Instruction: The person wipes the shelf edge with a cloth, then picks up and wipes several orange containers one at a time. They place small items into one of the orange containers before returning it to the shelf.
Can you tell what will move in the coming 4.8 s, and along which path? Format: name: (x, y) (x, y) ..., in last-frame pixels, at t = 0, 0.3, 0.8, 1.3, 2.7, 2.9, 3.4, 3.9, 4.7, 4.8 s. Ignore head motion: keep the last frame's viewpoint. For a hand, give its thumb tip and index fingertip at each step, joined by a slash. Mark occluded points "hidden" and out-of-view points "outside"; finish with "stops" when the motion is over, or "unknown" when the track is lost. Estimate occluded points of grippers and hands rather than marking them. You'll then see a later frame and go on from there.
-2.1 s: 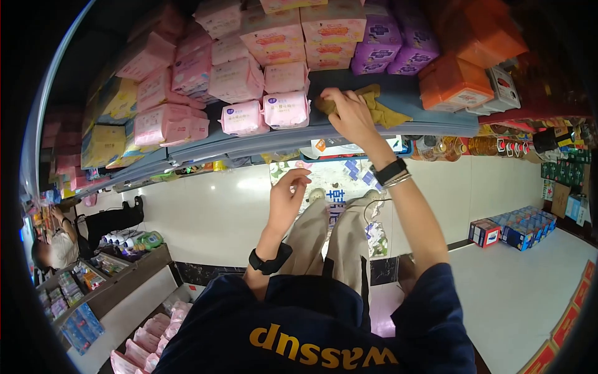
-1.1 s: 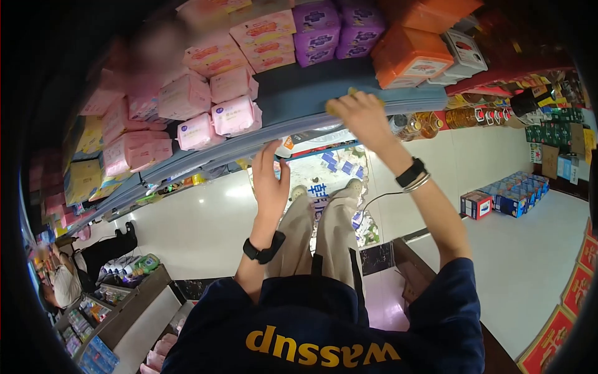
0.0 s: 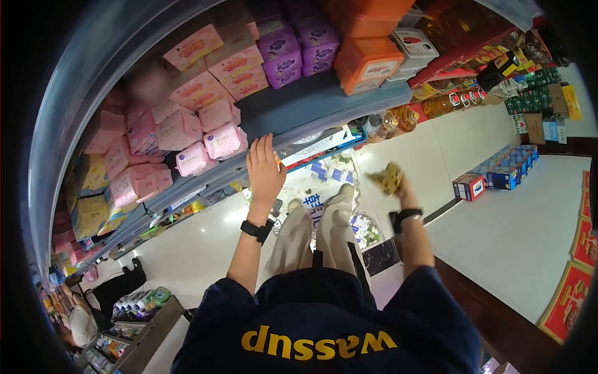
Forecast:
olive-yellow cloth: (388, 179) (367, 224) (377, 198) outside (473, 40) (508, 41) (280, 117) (511, 49) (544, 66) (546, 65)
left hand: (278, 163)/(271, 136) (282, 164)/(274, 141) (288, 226)/(281, 201) (229, 241)/(223, 226) unknown
right hand: (398, 167)/(387, 165) (375, 214)/(368, 214) (395, 191)/(384, 183) unknown

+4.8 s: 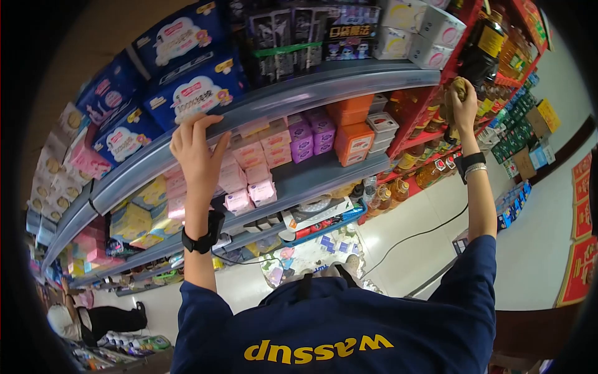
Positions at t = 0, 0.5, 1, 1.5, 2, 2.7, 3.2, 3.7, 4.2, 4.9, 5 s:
olive-yellow cloth: (455, 96) (257, 129) (357, 128) (289, 143) (325, 137) (238, 168) (377, 113) (310, 205) (311, 230) (381, 209) (392, 208)
left hand: (225, 135)/(216, 118) (223, 134)/(216, 115) (198, 147)/(197, 137) (210, 141)/(218, 143) (209, 141)/(219, 143) (210, 140)/(217, 148) (211, 141)/(217, 145) (317, 224)/(315, 215) (304, 218)/(289, 228) (356, 183)/(354, 167) (353, 159)/(344, 144)
right hand: (453, 89)/(461, 78) (255, 130)/(249, 105) (373, 109)/(378, 99) (319, 109)/(302, 107) (334, 96)/(328, 102) (242, 127)/(245, 129) (402, 90)/(392, 89) (333, 192)/(325, 181) (322, 223)/(315, 222) (371, 208)/(376, 194) (392, 207)/(392, 194)

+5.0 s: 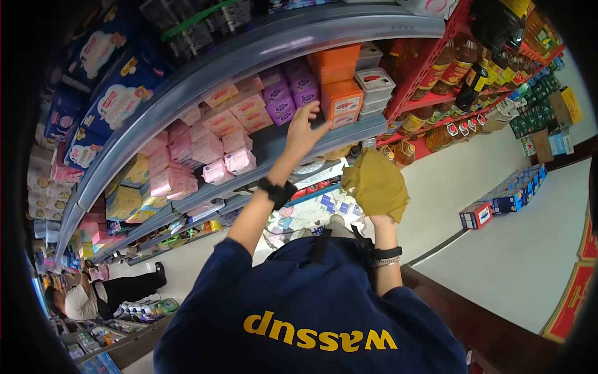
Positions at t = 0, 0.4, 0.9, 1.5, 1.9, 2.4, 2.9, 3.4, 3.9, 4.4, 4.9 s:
olive-yellow cloth: (377, 185) (385, 181) (396, 176) (410, 169) (388, 189) (402, 180) (404, 164) (400, 186) (395, 195) (395, 201) (382, 183)
empty lidless orange container: (335, 64) (341, 63) (350, 65) (378, 142) (373, 158) (382, 178) (397, 175) (389, 161) (386, 161) (401, 162) (342, 134)
left hand: (330, 126)/(321, 107) (335, 67)/(308, 40) (333, 85)/(322, 75) (375, 177)/(361, 144) (371, 176)/(343, 143) (376, 213)/(368, 159) (389, 218)/(378, 156) (378, 195)/(362, 143) (376, 195)/(368, 144) (390, 198)/(388, 146) (337, 155)/(307, 125)

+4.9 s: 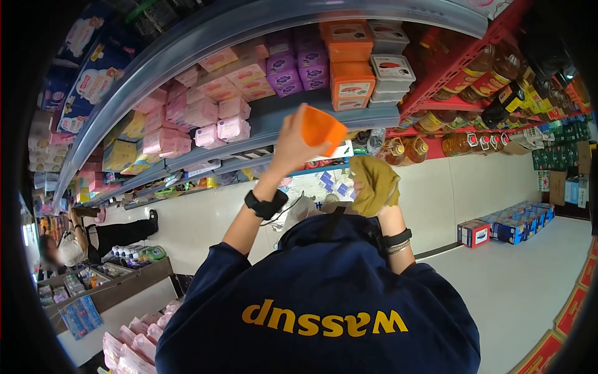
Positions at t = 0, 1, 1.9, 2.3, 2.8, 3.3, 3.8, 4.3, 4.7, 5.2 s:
olive-yellow cloth: (375, 184) (397, 190) (420, 209) (418, 195) (407, 186) (398, 168) (383, 203) (393, 181) (395, 197) (394, 190)
empty lidless orange container: (322, 130) (266, 111) stops
orange container with labeled lid: (349, 40) (349, 40) (349, 42) (339, 48) (375, 156) (382, 206) (360, 197) (364, 197) (360, 185) (358, 199)
left hand: (327, 145)/(301, 105) (310, 77)/(288, 64) (330, 46)/(333, 43) (324, 60)/(309, 44) (359, 184)/(336, 131) (355, 238)/(351, 175) (353, 218)/(362, 169) (349, 221)/(341, 165) (341, 186)/(330, 161) (342, 204)/(350, 158)
right hand: (356, 182)/(355, 169) (390, 180)/(389, 171) (413, 195)/(417, 189) (399, 183)/(406, 176) (376, 170)/(389, 145) (389, 174)/(386, 156) (372, 181)/(370, 158) (383, 169)/(368, 157) (364, 181)/(367, 156) unknown

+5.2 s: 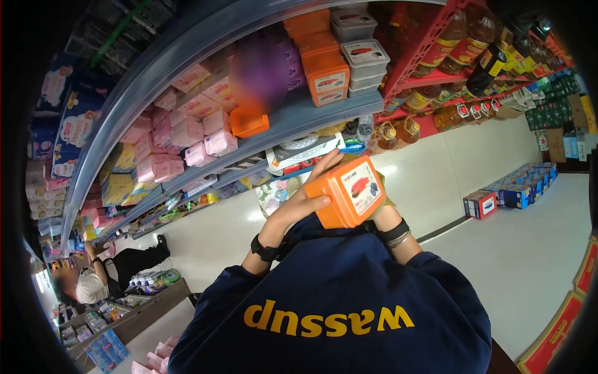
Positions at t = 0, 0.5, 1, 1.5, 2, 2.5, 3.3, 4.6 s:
olive-yellow cloth: (385, 176) (382, 169) (376, 165) (371, 171) (363, 170) (354, 170) (352, 169) (294, 126)
orange container with labeled lid: (346, 193) (337, 182) (350, 186) (305, 168) (326, 183) (314, 166) (308, 170) (276, 107)
left hand: (331, 200)/(335, 152) (338, 202)/(327, 152) (362, 215)/(347, 169) (272, 169)/(292, 151) (340, 210)/(321, 162) (330, 193)/(311, 143) (308, 182)/(291, 130) (249, 134)/(247, 129)

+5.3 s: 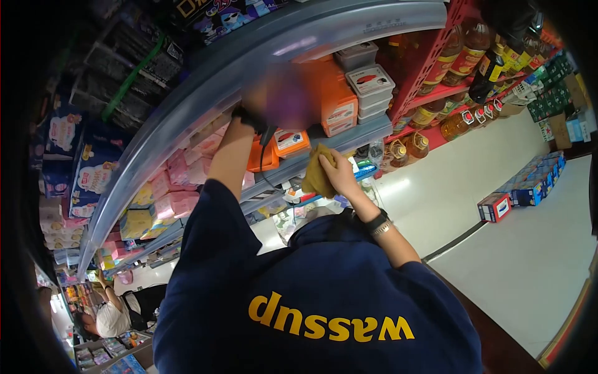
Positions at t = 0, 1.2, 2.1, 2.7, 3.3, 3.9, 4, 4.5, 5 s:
olive-yellow cloth: (320, 172) (379, 201) (379, 201) (382, 201) (384, 169) (352, 217) (355, 217) (348, 219) (351, 218)
orange container filled with small items: hidden hidden hidden hidden (312, 93) (338, 186) (339, 187) (333, 189) (343, 186)
small black rectangular item: hidden hidden hidden hidden (283, 115) (323, 208) (326, 209) (322, 196) (335, 199)
left hand: (257, 66)/(275, 59) (272, 49)/(276, 57) (264, 53)/(263, 56) (269, 57)/(263, 56) (297, 119)/(288, 109) (319, 215)/(318, 199) (317, 220)/(318, 200) (324, 208)/(315, 187) (329, 207)/(310, 158)
right hand: (321, 156)/(323, 150) (390, 185)/(382, 179) (390, 186)/(383, 180) (394, 187)/(387, 182) (411, 160)/(389, 149) (360, 188)/(358, 166) (362, 187)/(357, 167) (355, 193)/(355, 167) (368, 193)/(365, 164)

